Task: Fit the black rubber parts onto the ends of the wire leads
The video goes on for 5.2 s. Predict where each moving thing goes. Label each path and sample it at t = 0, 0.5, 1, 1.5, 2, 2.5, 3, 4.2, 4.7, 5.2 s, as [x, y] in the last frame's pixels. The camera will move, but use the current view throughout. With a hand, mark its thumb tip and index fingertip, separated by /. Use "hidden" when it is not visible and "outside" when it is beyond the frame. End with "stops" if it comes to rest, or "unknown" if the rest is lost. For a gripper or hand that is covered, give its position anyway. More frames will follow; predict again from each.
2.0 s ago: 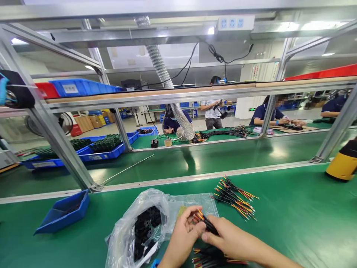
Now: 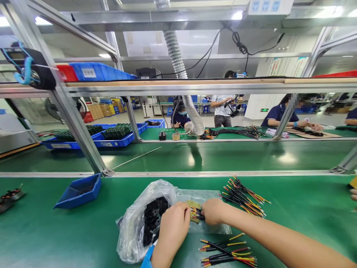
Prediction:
small bunch of black-sleeved wire leads: [201, 214] [212, 209] [222, 211] [224, 211] [221, 213] [176, 196] [177, 195] [173, 193] [179, 187] [194, 193]
clear plastic bag of black rubber parts: [147, 220] [147, 220] [152, 214] [149, 219] [150, 214] [150, 224] [150, 222] [150, 225] [152, 207] [152, 199]
left hand: [186, 209]/[189, 215] [186, 209]/[188, 214] [150, 224]/[154, 228] [135, 225]/[131, 213] [133, 202]/[134, 204] [134, 221]/[126, 226] [133, 193]/[128, 200] unknown
right hand: [198, 218]/[203, 216] [214, 206]/[217, 217] [229, 220]/[224, 212] [229, 219]/[226, 214] [229, 219]/[224, 213] [172, 216]/[175, 197] [173, 199]/[176, 202] [167, 197]/[170, 201] [172, 192]/[172, 195] [191, 196]/[193, 201]

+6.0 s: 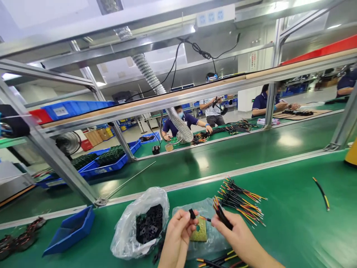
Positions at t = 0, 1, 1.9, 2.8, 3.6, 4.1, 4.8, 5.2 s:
small bunch of black-sleeved wire leads: [224, 219] [218, 241] [221, 238] [222, 235] [213, 250] [216, 225] [220, 231] [218, 235]
black rubber grommet: [192, 214] [202, 230] [207, 234] [208, 234] [207, 247] hidden hidden hidden
black rubber grommet: hidden hidden hidden hidden hidden [186, 217] [196, 225] [200, 233]
left hand: [191, 211]/[188, 218] [201, 230]/[202, 230] [213, 238]/[210, 237] [212, 236]/[216, 243] [176, 240]/[180, 238] [187, 214]/[185, 213] [195, 224]/[194, 222] [204, 235]/[200, 225]
right hand: [211, 217]/[217, 229] [213, 240]/[209, 236] [207, 237]/[212, 251] [208, 231]/[216, 251] [220, 251]/[214, 256] [207, 226]/[214, 238] [210, 233]/[215, 238] [209, 237]/[213, 243]

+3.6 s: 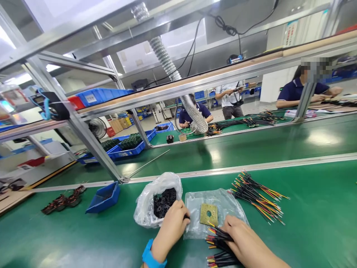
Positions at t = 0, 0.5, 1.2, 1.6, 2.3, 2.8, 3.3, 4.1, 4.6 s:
small bunch of black-sleeved wire leads: [223, 235] [229, 214] [233, 220] [230, 223] [231, 220] [231, 213] [232, 215] [230, 221] [234, 220]
black rubber grommet: hidden [199, 202] [208, 211] [212, 218] [216, 219] [220, 215] [220, 216] hidden hidden
black rubber grommet: hidden hidden hidden hidden hidden hidden hidden [202, 206] [208, 214]
left hand: [188, 220]/[191, 219] [200, 200]/[198, 199] [207, 210]/[206, 208] [216, 220]/[212, 211] [218, 221]/[217, 217] [220, 219]/[221, 215] [197, 203]/[199, 199] [201, 203]/[203, 203] [209, 212]/[212, 211]
right hand: [231, 238]/[224, 241] [220, 214]/[225, 225] [222, 220]/[227, 225] [221, 223]/[224, 229] [219, 219]/[222, 231] [221, 211]/[226, 225] [221, 215]/[225, 225] [222, 217]/[226, 224] [224, 219]/[230, 230]

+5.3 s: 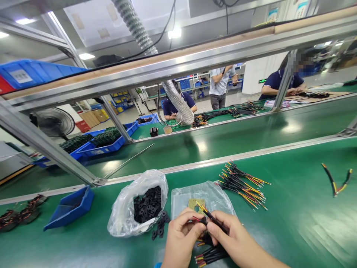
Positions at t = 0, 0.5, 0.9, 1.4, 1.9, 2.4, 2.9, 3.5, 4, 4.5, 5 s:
small bunch of black-sleeved wire leads: [218, 224] [218, 221] [218, 210] [218, 213] [214, 220] [218, 202] [210, 216] [209, 225] [221, 218] [222, 220] [222, 228]
black rubber grommet: [204, 221] [205, 221] [208, 211] [207, 217] [205, 217] [212, 204] [204, 217] hidden hidden hidden hidden
black rubber grommet: hidden hidden hidden hidden hidden [169, 198] [167, 198] [176, 200] [190, 210] [193, 214] [202, 224]
left hand: [207, 223]/[206, 220] [210, 224]/[208, 222] [196, 208]/[201, 207] [169, 196]/[173, 193] [159, 224]/[169, 219] [169, 200]/[168, 194] [167, 200]/[167, 191] [178, 201]/[177, 192] [194, 213]/[193, 205] [197, 217]/[196, 210] [211, 231]/[205, 224]
right hand: [205, 221]/[215, 238] [206, 220]/[210, 238] [210, 208]/[210, 219] [208, 214]/[212, 225] [205, 218]/[211, 225] [215, 202]/[211, 211] [210, 216]/[208, 222] [210, 225]/[203, 226] [206, 215]/[215, 223] [209, 219]/[214, 224] [210, 226]/[213, 234]

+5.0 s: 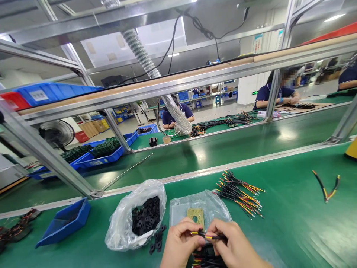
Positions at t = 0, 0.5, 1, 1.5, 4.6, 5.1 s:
small bunch of black-sleeved wire leads: [219, 237] [218, 228] [216, 233] [215, 218] [209, 228] [211, 233]
black rubber grommet: [200, 233] [201, 228] [203, 233] [205, 220] hidden hidden
left hand: [208, 240]/[202, 233] [205, 231]/[203, 225] [209, 237]/[204, 232] [196, 219]/[198, 215] unknown
right hand: [208, 236]/[211, 245] [203, 226]/[211, 247] [202, 229]/[210, 248] [207, 215]/[205, 228] [211, 225]/[208, 222] [203, 228]/[199, 222]

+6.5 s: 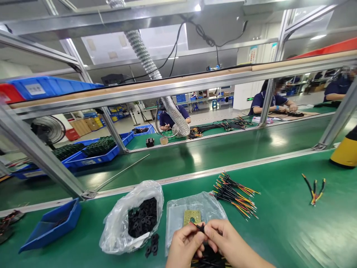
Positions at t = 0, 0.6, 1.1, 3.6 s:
large bunch of wire leads with rubber grommets: [211, 260] [211, 260] [211, 260] [253, 223]
right hand: [203, 224]/[210, 244] [206, 220]/[209, 237] [205, 233]/[209, 249] [247, 216]/[239, 214]

